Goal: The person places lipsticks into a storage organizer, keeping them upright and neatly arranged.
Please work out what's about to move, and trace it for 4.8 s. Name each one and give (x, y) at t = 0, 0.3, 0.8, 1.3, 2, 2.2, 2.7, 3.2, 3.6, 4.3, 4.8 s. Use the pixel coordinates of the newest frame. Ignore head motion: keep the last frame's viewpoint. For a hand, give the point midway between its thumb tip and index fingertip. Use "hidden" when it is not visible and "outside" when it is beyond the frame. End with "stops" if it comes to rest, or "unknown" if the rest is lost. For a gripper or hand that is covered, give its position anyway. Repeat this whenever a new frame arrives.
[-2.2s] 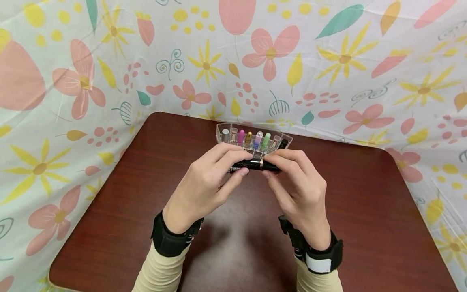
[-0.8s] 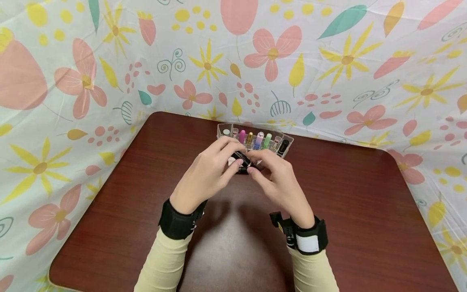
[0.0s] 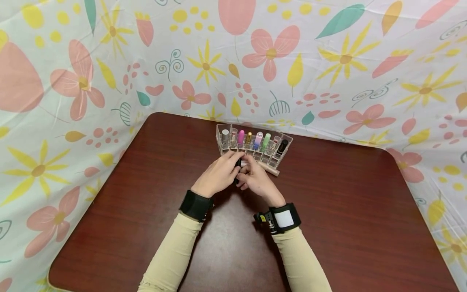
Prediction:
black lipstick with gold band: (238, 168) (236, 169) (234, 170) (232, 137) (229, 143) (228, 144) stops
left hand: (249, 160) (246, 160) (244, 160) (237, 164) (237, 166) (237, 166) (238, 168) (239, 153) (243, 148) (244, 149) (247, 155)
right hand: (244, 165) (243, 165) (240, 165) (239, 133) (234, 142) (234, 144) (239, 144) (289, 143) (300, 144) (290, 147) (268, 153)

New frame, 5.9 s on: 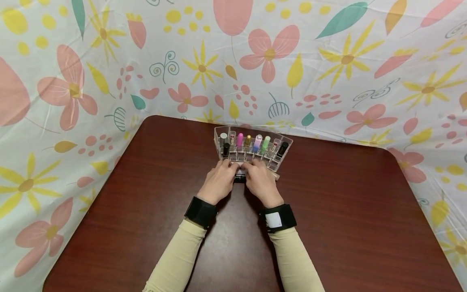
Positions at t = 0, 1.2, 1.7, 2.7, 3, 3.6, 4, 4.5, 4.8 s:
pink and white gradient lipstick: (241, 171) (241, 172) (241, 173) (242, 171) (244, 165) (254, 166) (255, 169) (259, 172) (264, 169)
left hand: (243, 171) (243, 170) (243, 170) (244, 167) (248, 164) (256, 165) (256, 167) (259, 172) (269, 173)
right hand: (252, 170) (253, 171) (253, 172) (253, 170) (256, 166) (271, 167) (271, 171) (276, 169) (281, 152)

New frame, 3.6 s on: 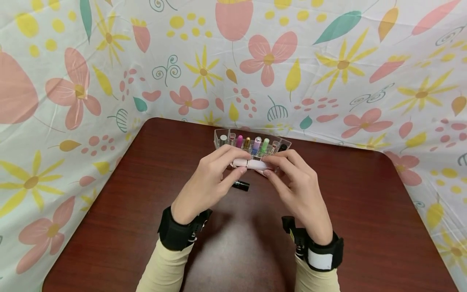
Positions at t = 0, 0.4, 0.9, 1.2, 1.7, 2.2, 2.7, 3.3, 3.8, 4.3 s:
pink and white gradient lipstick: (253, 164) (253, 166) (257, 169) (261, 166) (262, 164) (263, 170) (254, 169) (243, 158) (235, 149) (233, 153)
left hand: (255, 165) (255, 166) (258, 172) (268, 173) (270, 172) (272, 177) (263, 176) (253, 171) (252, 173) (248, 174)
right hand: (270, 167) (270, 171) (275, 169) (279, 152) (275, 150) (280, 150) (264, 155) (253, 145) (244, 135) (241, 143)

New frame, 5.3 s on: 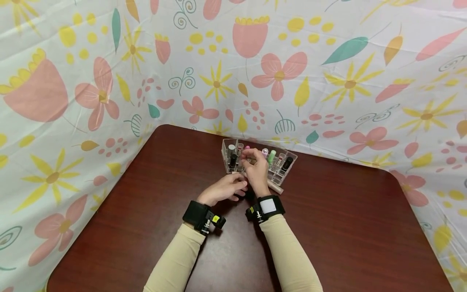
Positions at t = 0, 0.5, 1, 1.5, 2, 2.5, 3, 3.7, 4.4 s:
beige lipstick tube: (275, 187) (275, 187) (275, 187) (275, 187) (281, 181) (278, 185) (283, 176) (296, 167) (285, 167)
left hand: (254, 183) (254, 173) (269, 172) (285, 179) (279, 184) (277, 188) (278, 180) (272, 179) (269, 177)
right hand: (250, 156) (271, 155) (293, 172) (291, 183) (284, 189) (281, 193) (284, 184) (286, 179) (281, 179)

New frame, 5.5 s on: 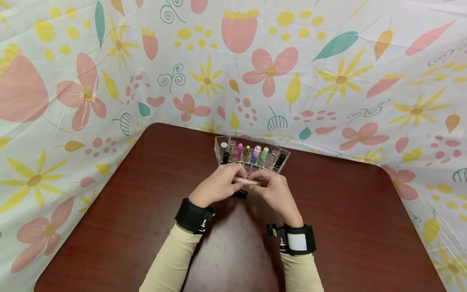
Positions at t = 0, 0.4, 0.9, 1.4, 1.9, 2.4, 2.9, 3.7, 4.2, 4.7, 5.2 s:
beige lipstick tube: (247, 182) (247, 183) (251, 176) (248, 179) (239, 179) (242, 155) stops
left hand: (251, 181) (251, 183) (258, 179) (256, 182) (248, 178) (239, 180) (239, 182) (238, 177) (234, 172) (235, 168) (240, 172)
right hand: (256, 182) (254, 183) (263, 165) (260, 170) (250, 167) (252, 148) (250, 154) (258, 154) (258, 173) (253, 170) (247, 174)

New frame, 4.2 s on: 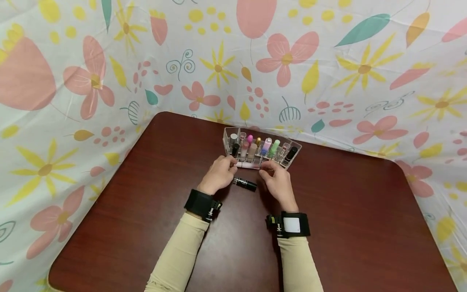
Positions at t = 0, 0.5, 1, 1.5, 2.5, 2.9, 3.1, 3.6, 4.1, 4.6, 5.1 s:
pink and white gradient lipstick: (249, 165) (248, 165) (248, 166) (248, 171) (250, 168) (259, 159) (263, 160) (263, 159) (263, 158) (280, 159) (274, 163)
left hand: (244, 166) (245, 162) (250, 165) (250, 169) (252, 164) (261, 157) (265, 158) (264, 159) (264, 155) (275, 164) (285, 166)
right hand: (268, 167) (264, 164) (256, 167) (259, 172) (261, 169) (274, 162) (279, 162) (279, 163) (280, 162) (300, 154) (289, 149)

